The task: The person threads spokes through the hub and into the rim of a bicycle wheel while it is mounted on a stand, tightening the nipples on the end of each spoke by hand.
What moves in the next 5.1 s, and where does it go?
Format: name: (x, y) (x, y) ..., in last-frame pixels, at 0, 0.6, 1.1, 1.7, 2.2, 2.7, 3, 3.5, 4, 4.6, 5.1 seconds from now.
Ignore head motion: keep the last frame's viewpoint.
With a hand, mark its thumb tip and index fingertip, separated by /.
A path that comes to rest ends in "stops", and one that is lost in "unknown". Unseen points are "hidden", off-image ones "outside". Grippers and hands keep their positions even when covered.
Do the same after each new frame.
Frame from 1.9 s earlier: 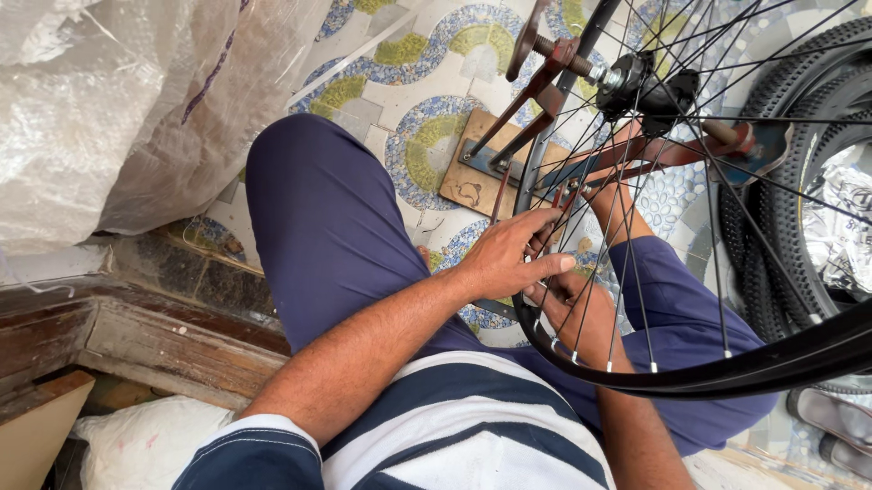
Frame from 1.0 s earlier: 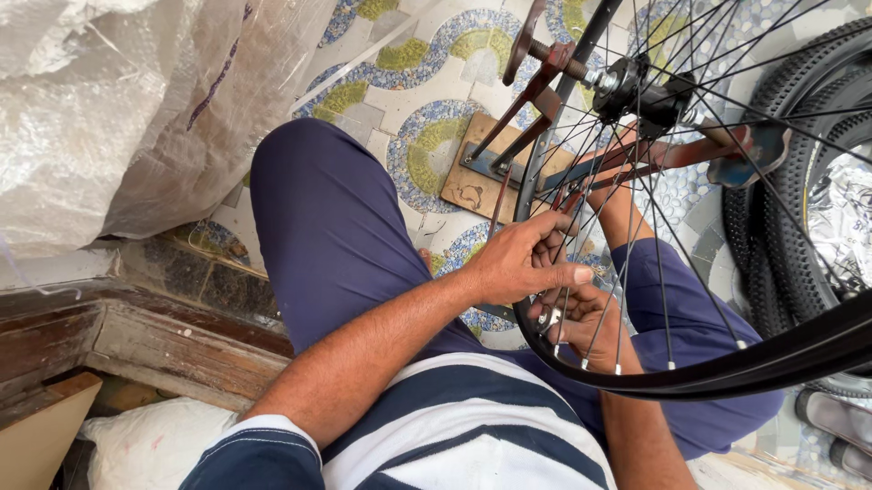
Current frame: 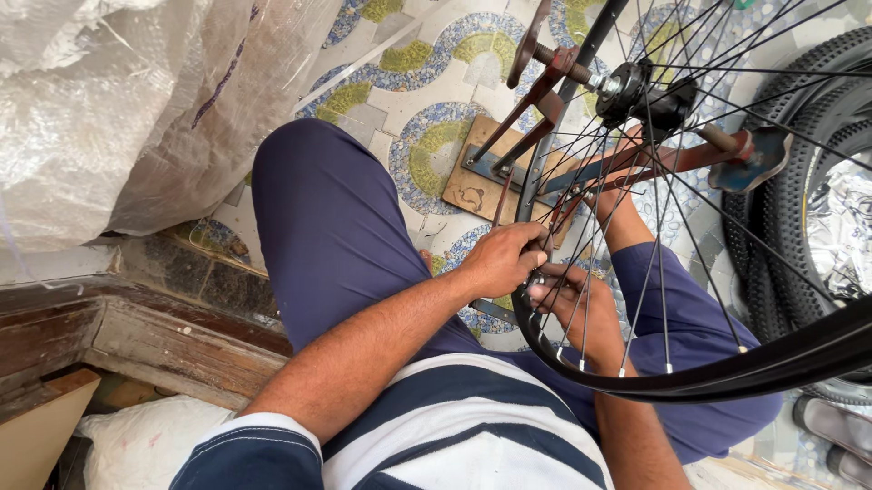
black spoked bicycle wheel: (650, 99) (644, 94) (641, 114) (631, 110) (630, 109) (630, 111) (629, 112) (627, 113) (627, 113) (625, 115) (631, 109)
round silver spoke wrench: (535, 282) (534, 278) (538, 282) (570, 290) (569, 292) (547, 297) (539, 304) (539, 313) (539, 313) (538, 310) (550, 299)
left hand: (542, 257)/(543, 246) (538, 293)/(531, 269) (544, 286)/(533, 265) (519, 361)/(529, 338) (514, 357)/(519, 330) (514, 356)/(519, 331) (514, 358)/(519, 331) (511, 360)/(521, 333) (515, 360)/(521, 334) (514, 356)/(519, 333) (523, 375)/(527, 339)
right hand: (534, 289)/(537, 270) (538, 300)/(544, 277) (531, 293)/(531, 278) (570, 289)/(575, 277) (568, 293)/(573, 280) (547, 310)/(542, 302) (537, 312)/(531, 312) (547, 298)/(529, 307) (547, 295)/(531, 309) (544, 295)/(527, 308) (554, 302)/(548, 293)

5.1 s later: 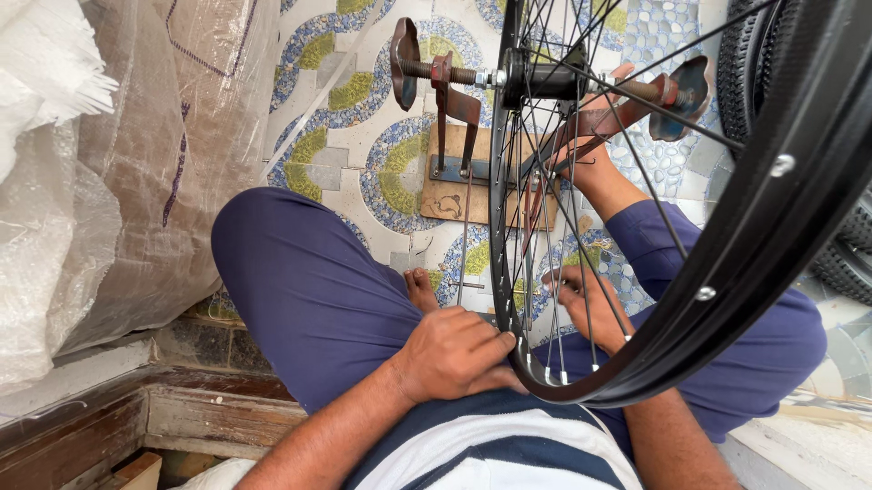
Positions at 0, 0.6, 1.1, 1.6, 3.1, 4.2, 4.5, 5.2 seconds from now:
black spoked bicycle wheel: (550, 83) (584, 69) (582, 61) (582, 61) (566, 71) (561, 77) stops
round silver spoke wrench: (552, 284) (535, 279) (536, 292) (528, 293) (526, 273) (562, 260) stops
left hand: (512, 377)/(507, 340) (529, 252)/(519, 216) (517, 248)/(519, 233) (520, 249)/(521, 237) (533, 287)/(513, 263) (510, 357)/(508, 325) stops
right hand: (555, 287)/(549, 279) (546, 286)/(542, 265) (535, 301)/(536, 278) (517, 302)/(533, 290) (538, 292)/(525, 267) (564, 262)/(569, 247) stops

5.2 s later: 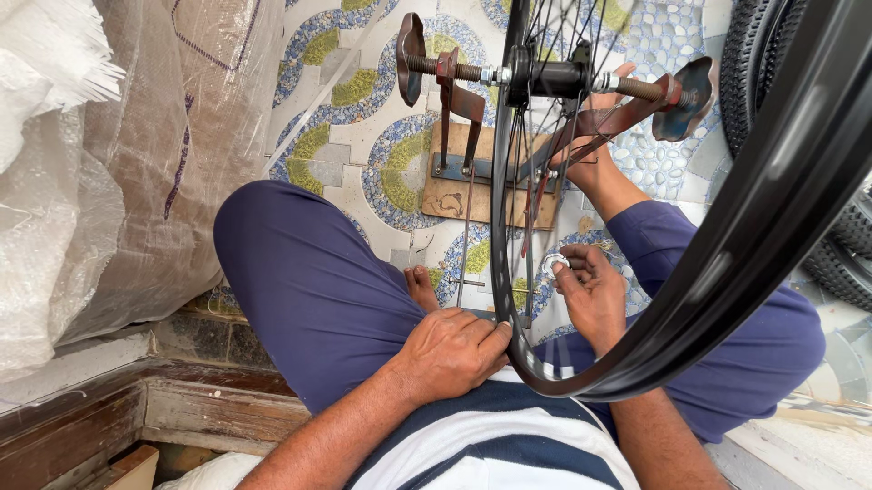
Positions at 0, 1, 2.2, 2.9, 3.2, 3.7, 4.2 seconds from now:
black spoked bicycle wheel: (553, 79) (575, 64) (554, 81) (546, 77) stops
left hand: (508, 361)/(504, 330) (489, 273)/(490, 273) (485, 283)/(484, 280) (483, 282)/(484, 275) (486, 275)/(486, 272) (482, 286)/(480, 281) (481, 279)/(483, 277)

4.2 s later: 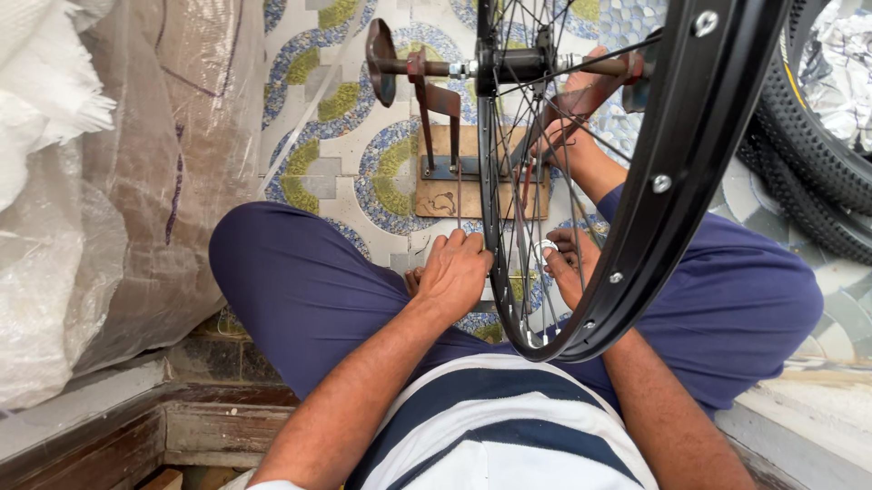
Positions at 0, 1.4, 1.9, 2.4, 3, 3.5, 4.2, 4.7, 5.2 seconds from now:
black spoked bicycle wheel: (520, 65) (513, 72) (512, 72) (523, 63) (550, 57) (541, 51) (541, 50) (533, 59) (530, 61)
round silver spoke wrench: (546, 250) (541, 252) (542, 252) (524, 255) (518, 253) (522, 260) (529, 271) hidden hidden
left hand: (478, 271)/(480, 269) (507, 352)/(501, 326) (500, 344)/(498, 323) (483, 222)/(476, 207) (510, 233)/(517, 216) (525, 293)/(541, 266) (541, 287)/(509, 253) (529, 256)/(512, 209) (526, 261)/(513, 213)
right hand: (546, 250)/(548, 238) (543, 252)/(546, 240) (546, 254)/(549, 241) (526, 253)/(521, 237) (512, 264)/(530, 258) (535, 329)/(539, 304) (539, 274)/(538, 264) (540, 259)/(532, 252) (524, 282)/(519, 268)

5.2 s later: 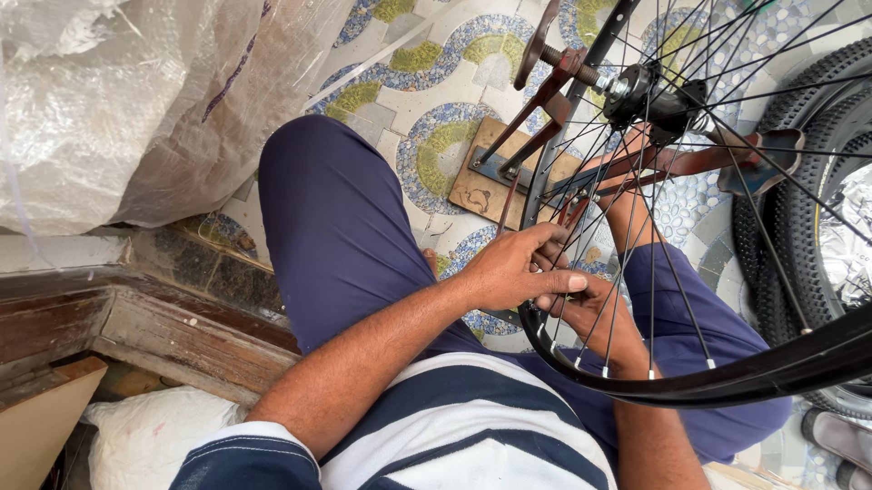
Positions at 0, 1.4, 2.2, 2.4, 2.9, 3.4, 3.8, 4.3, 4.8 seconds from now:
black spoked bicycle wheel: (657, 105) (654, 107) (658, 99) (654, 104) (625, 114) (619, 111) (625, 116) (663, 118) (635, 114)
round silver spoke wrench: hidden (537, 300) (545, 288) (547, 285) (540, 290) (530, 286) (526, 279) (553, 276) (559, 279)
left hand: (579, 285)/(561, 235) (577, 284)/(560, 232) (571, 281)/(557, 229) (556, 237)/(558, 242) (540, 286)/(545, 265) (528, 305)/(529, 279) (531, 300)/(527, 268) (594, 412)/(575, 382) (520, 372)/(526, 344)
right hand: (543, 303)/(541, 288) (546, 306)/(537, 297) (554, 295)/(555, 277) (554, 287)/(549, 268) (543, 296)/(544, 279) (548, 304)/(545, 282) (529, 290)/(534, 272) (559, 279)/(567, 270) (565, 282)/(572, 273)

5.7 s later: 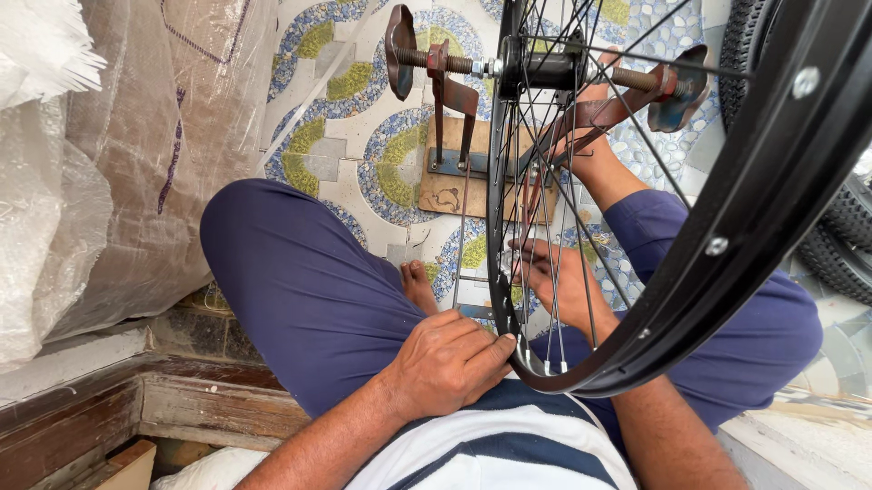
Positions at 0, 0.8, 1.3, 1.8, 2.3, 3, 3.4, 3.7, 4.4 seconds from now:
round silver spoke wrench: (510, 259) (499, 265) (508, 318) (499, 274) (498, 275) (499, 273) (503, 266) stops
left hand: (511, 368)/(511, 341) (513, 366)/(509, 345) (552, 416)/(541, 376) (515, 389)/(509, 362) (516, 390)/(515, 356) (512, 387)/(513, 352) (512, 387)/(511, 351) (523, 397)/(518, 359) (526, 400)/(523, 361)
right hand: (516, 267)/(512, 246) (479, 269)/(515, 265) (531, 325)/(492, 299) (473, 286)/(506, 272) (504, 282)/(496, 262) (479, 280)/(510, 268) (508, 278)/(515, 262) (517, 272)/(508, 260) (496, 273)/(507, 260)

